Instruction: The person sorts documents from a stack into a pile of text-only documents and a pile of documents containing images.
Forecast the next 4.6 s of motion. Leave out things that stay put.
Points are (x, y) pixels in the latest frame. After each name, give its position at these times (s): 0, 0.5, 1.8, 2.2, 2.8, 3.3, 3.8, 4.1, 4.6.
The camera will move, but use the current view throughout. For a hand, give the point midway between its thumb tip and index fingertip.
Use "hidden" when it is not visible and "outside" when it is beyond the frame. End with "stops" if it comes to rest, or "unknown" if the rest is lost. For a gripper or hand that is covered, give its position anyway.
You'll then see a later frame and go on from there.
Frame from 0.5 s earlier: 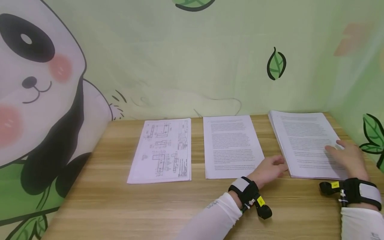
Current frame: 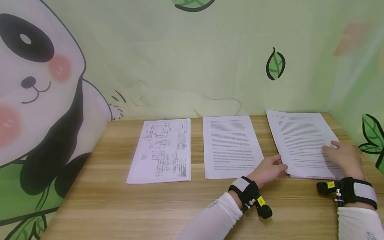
full-page text sheet: (308, 142) (304, 142) (279, 124) (251, 118) (236, 129) (234, 139) (232, 144) stops
left hand: (277, 158) (276, 158) (249, 142) (225, 139) (206, 141) (204, 148) (203, 150) (201, 149) (200, 146)

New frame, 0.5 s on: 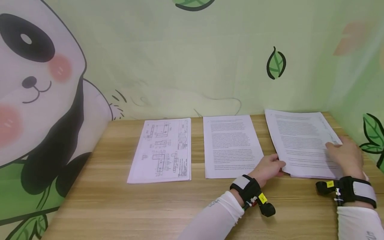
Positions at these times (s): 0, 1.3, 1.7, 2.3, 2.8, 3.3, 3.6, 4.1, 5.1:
full-page text sheet: (305, 141) (279, 124) (251, 118) (237, 129) (234, 139) (233, 144) stops
left hand: (276, 157) (249, 142) (225, 139) (206, 140) (204, 148) (203, 150) (202, 149) (200, 145) (247, 146)

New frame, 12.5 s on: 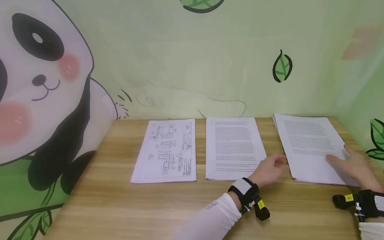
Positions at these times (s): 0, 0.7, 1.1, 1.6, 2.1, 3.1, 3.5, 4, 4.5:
partly filled text sheet: (317, 148) (313, 147) (307, 148) (298, 144) (280, 124) (238, 142) (237, 148) (237, 148) (235, 144)
left hand: (278, 159) (284, 160) (278, 157) (264, 154) (247, 143) (206, 155) (205, 157) (205, 157) (206, 152)
right hand: (325, 148) (318, 150) (308, 148) (301, 141) (290, 134) (256, 145) (255, 147) (257, 149) (260, 146)

